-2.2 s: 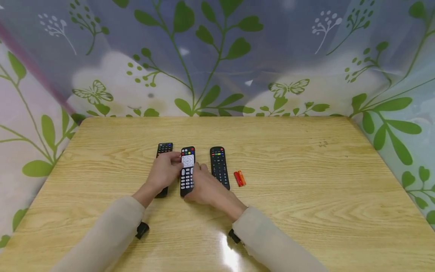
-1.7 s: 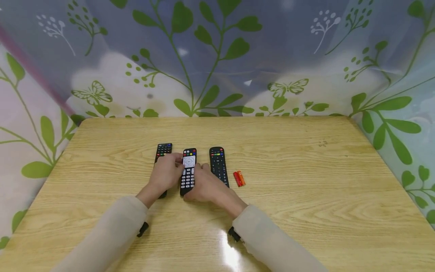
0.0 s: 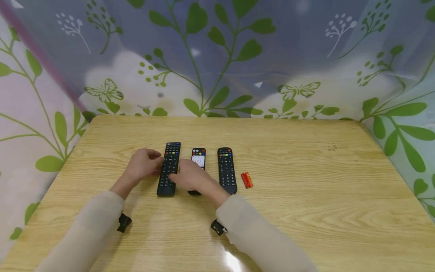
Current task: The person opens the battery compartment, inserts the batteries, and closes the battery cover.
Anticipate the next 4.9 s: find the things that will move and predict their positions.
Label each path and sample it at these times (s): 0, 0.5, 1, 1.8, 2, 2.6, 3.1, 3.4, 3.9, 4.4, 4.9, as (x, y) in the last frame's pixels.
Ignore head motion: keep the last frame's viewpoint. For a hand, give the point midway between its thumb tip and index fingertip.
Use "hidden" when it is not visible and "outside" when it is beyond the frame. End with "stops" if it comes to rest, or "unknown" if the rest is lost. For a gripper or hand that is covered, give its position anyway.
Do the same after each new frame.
long black remote control: (169, 168) (169, 168) (168, 168) (167, 161) (167, 162) (167, 160) (168, 161) (167, 161) (165, 157) (161, 157) (161, 158)
left hand: (165, 156) (168, 155) (167, 155) (164, 148) (165, 147) (169, 141) (170, 142) (172, 144) (168, 142) (163, 136) (165, 137)
right hand: (175, 171) (174, 175) (173, 171) (173, 161) (173, 161) (173, 164) (173, 167) (172, 168) (170, 169) (173, 162) (170, 170)

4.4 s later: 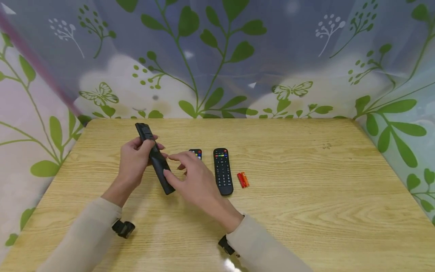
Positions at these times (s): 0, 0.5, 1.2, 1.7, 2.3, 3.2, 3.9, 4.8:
long black remote control: (155, 158) (155, 159) (157, 164) (154, 164) (156, 166) (154, 168) stops
black battery cover: (164, 178) (163, 180) (162, 184) (163, 184) (171, 176) (253, 151) (299, 157) (306, 162)
right hand: (168, 163) (165, 171) (162, 177) (164, 175) (171, 168) (248, 143) (292, 153) (299, 159)

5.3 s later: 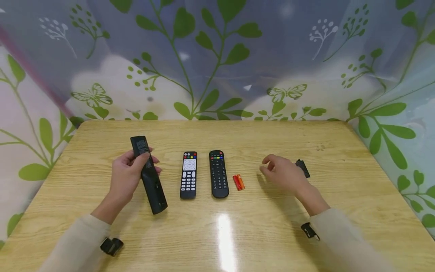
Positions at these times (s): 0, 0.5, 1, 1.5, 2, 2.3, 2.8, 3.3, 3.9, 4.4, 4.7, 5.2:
orange battery: (241, 181) (241, 180) (240, 178) (242, 177) (206, 181) (173, 191) (164, 192) (165, 198) (166, 198) (165, 197) stops
right hand: (260, 165) (238, 174) (239, 176) (238, 174) (202, 176) (176, 187) (165, 190) (166, 195) stops

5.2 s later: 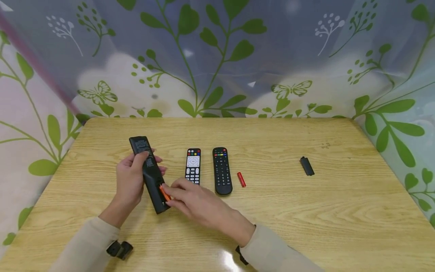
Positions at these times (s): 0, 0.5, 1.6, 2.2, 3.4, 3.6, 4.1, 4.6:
red battery: (241, 179) (241, 179) (241, 179) (241, 179) (241, 179) (242, 180) (243, 178) (235, 171)
left hand: (155, 150) (154, 147) (150, 145) (149, 141) (150, 143) stops
right hand: (167, 191) (163, 192) (160, 188) (164, 191) (233, 166) (238, 171) (244, 180) (235, 174)

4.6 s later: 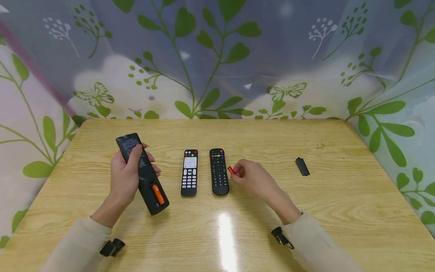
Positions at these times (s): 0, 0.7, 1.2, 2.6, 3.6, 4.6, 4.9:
orange battery: (158, 194) (161, 197) (164, 203) hidden hidden hidden (159, 195)
red battery: (232, 172) (195, 177) (159, 190) (154, 193) hidden (154, 191) (156, 196)
right hand: (232, 174) (194, 177) (160, 188) (153, 193) (157, 196) (161, 200) (186, 186)

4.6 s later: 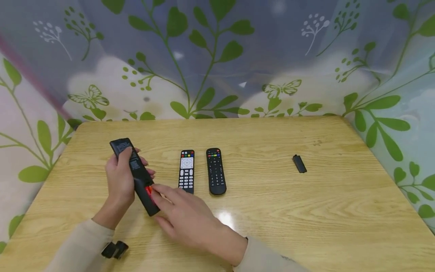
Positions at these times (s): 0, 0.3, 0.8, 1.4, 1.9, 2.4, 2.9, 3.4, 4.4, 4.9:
black battery cover: (300, 164) (300, 164) (299, 164) (299, 163) (298, 159) (293, 159) (250, 160) (196, 173) (157, 194) (155, 194)
right hand: (157, 201) (182, 187) (257, 151) (293, 155) (291, 157) (284, 154) (244, 153) (194, 167) (156, 189) (155, 190)

